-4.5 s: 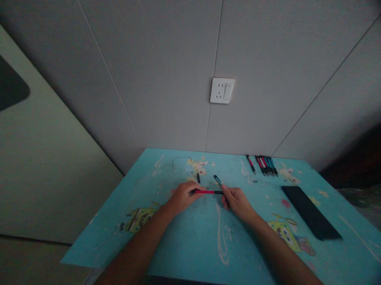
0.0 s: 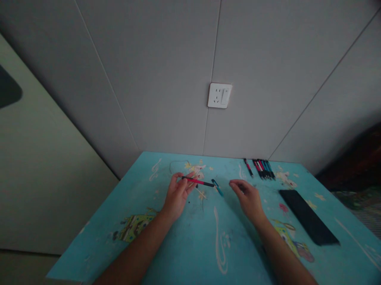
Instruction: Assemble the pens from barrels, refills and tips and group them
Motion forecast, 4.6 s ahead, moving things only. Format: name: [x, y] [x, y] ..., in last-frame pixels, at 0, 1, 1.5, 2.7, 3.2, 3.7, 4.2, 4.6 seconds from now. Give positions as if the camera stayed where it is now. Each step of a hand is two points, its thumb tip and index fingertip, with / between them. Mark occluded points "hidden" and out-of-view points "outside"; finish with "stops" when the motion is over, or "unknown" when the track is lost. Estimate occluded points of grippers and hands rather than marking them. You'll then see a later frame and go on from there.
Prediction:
pink pen barrel: [196, 181] [200, 183] [202, 187] [206, 190] [205, 187] [204, 186] [204, 189] [204, 189]
black pen grip: [208, 184] [211, 186] [213, 191] [217, 192] [217, 189] [215, 187] [214, 192] [215, 194]
left hand: [186, 179]/[184, 177] [189, 180]/[186, 178] [192, 183]/[189, 180] [197, 188]/[198, 186] [196, 187]/[197, 185] stops
right hand: [234, 184]/[231, 182] [223, 191]/[221, 189] [219, 194]/[217, 191] [222, 195]/[219, 191] [225, 192]/[219, 184] [227, 190]/[219, 190] [224, 192]/[221, 203] [223, 193]/[221, 207]

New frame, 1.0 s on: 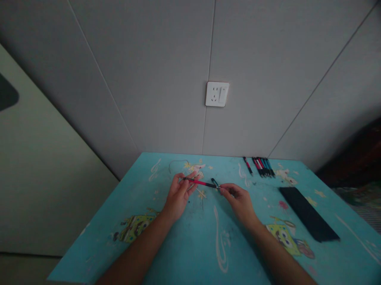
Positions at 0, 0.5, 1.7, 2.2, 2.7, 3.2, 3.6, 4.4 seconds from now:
pink pen barrel: [199, 183] [202, 186] [206, 189] [205, 187] [204, 186] [203, 188] [203, 189] [197, 192]
black pen grip: [211, 185] [213, 190] [217, 191] [217, 189] [215, 187] [214, 191] [214, 193] [200, 206]
left hand: [188, 180]/[185, 178] [191, 183]/[188, 180] [196, 188]/[197, 186] [195, 187]/[196, 185] [194, 185]/[195, 183] [194, 186]/[193, 183] [194, 186]/[194, 184] [199, 189]/[194, 172]
right hand: [222, 190]/[220, 188] [218, 194]/[217, 190] [222, 194]/[218, 191] [224, 192]/[218, 184] [227, 190]/[219, 189] [224, 191]/[221, 202] [222, 192]/[220, 207] [202, 213]/[205, 225]

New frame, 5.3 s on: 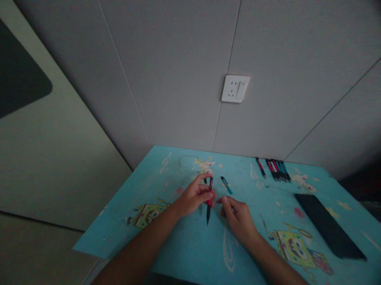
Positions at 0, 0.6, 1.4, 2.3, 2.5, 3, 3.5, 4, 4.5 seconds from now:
pink pen barrel: [210, 199] [210, 198] [246, 163] [269, 167] stops
black pen grip: [208, 214] [209, 212] [249, 172] hidden hidden hidden hidden hidden hidden
blue pen barrel: [226, 185] [226, 185] [226, 185] [226, 185] [226, 185] [229, 186] [228, 186] [250, 176] [254, 179]
left hand: [214, 196]/[213, 177] [213, 195]/[211, 175] [204, 185]/[201, 169] [210, 198]/[220, 190] [210, 198]/[219, 191] [196, 180]/[200, 179] [202, 185]/[205, 183] [193, 177]/[196, 174] [193, 169]/[195, 169]
right hand: [223, 200]/[217, 205] [221, 202]/[218, 212] [251, 178]/[249, 179] [273, 174]/[278, 177] [270, 176]/[274, 180] [236, 201]/[232, 205] [234, 193]/[231, 192] [248, 188]/[245, 184] [247, 191]/[242, 190]

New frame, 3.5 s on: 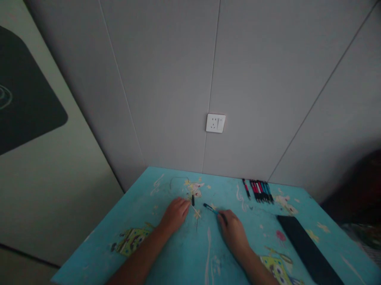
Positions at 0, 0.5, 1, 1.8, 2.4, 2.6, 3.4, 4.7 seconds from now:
blue pen barrel: [211, 208] [229, 197] [232, 202] [228, 208] [220, 215] [219, 214] [208, 220] hidden
left hand: [189, 207]/[193, 206] [181, 199]/[185, 196] [182, 191]/[185, 190] [200, 208]/[202, 207] [206, 218]/[208, 219] [205, 219]/[207, 219] [202, 237]/[205, 225] [178, 189]/[182, 184]
right hand: [219, 216]/[217, 214] [230, 210]/[228, 206] [229, 213]/[226, 212] [220, 212]/[222, 206] [215, 216]/[214, 214] [214, 217]/[213, 214] [209, 223]/[205, 226] [202, 214]/[201, 216]

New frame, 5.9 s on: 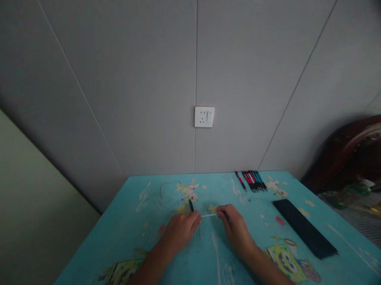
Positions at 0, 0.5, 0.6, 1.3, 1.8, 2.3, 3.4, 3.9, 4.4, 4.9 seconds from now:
white pen refill: [209, 215] [208, 218] [208, 217] [206, 221] [210, 221] [214, 218] [218, 217] [223, 222] [228, 233] [226, 237]
left hand: [199, 218]/[198, 221] [201, 222]/[198, 225] [201, 221]/[197, 225] [201, 224]/[204, 221] [203, 225]/[206, 226] [208, 225]/[212, 225] [209, 228]/[214, 219] [205, 226]/[211, 219] [205, 230]/[210, 226] [207, 232]/[212, 226]
right hand: [221, 213]/[217, 214] [219, 216]/[213, 215] [220, 215]/[213, 214] [217, 219]/[212, 220] [218, 219]/[213, 221] [218, 213]/[213, 216] [220, 216]/[215, 223] [230, 224]/[224, 225] [237, 237]/[230, 234] [231, 241]/[224, 240]

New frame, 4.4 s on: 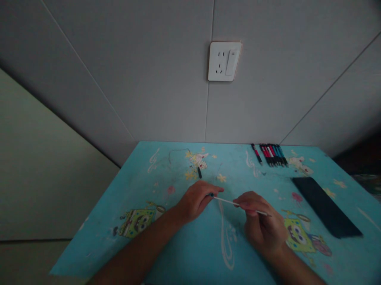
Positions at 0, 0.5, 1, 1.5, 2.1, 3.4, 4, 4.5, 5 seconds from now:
blue pen barrel: [211, 196] [212, 196] [220, 202] [214, 194] [212, 198] [215, 194] [193, 184] [191, 184] [174, 172]
white pen refill: [238, 205] [235, 207] [231, 203] [232, 196] [246, 212] [227, 185] [195, 162] [193, 162] [168, 152]
left hand: [212, 197]/[218, 194] [214, 199]/[219, 194] [222, 205]/[225, 201] [219, 200]/[223, 195] [218, 201]/[222, 197] [223, 193]/[226, 199] [195, 168]/[199, 173] [193, 167]/[198, 171] [173, 158]/[176, 165]
right hand: [248, 209]/[242, 207] [241, 211]/[233, 211] [230, 205]/[223, 205] [234, 199]/[227, 198] [252, 211]/[246, 215] [227, 183]/[222, 189] [207, 177]/[204, 174] [226, 176]/[222, 173] [202, 174]/[201, 172]

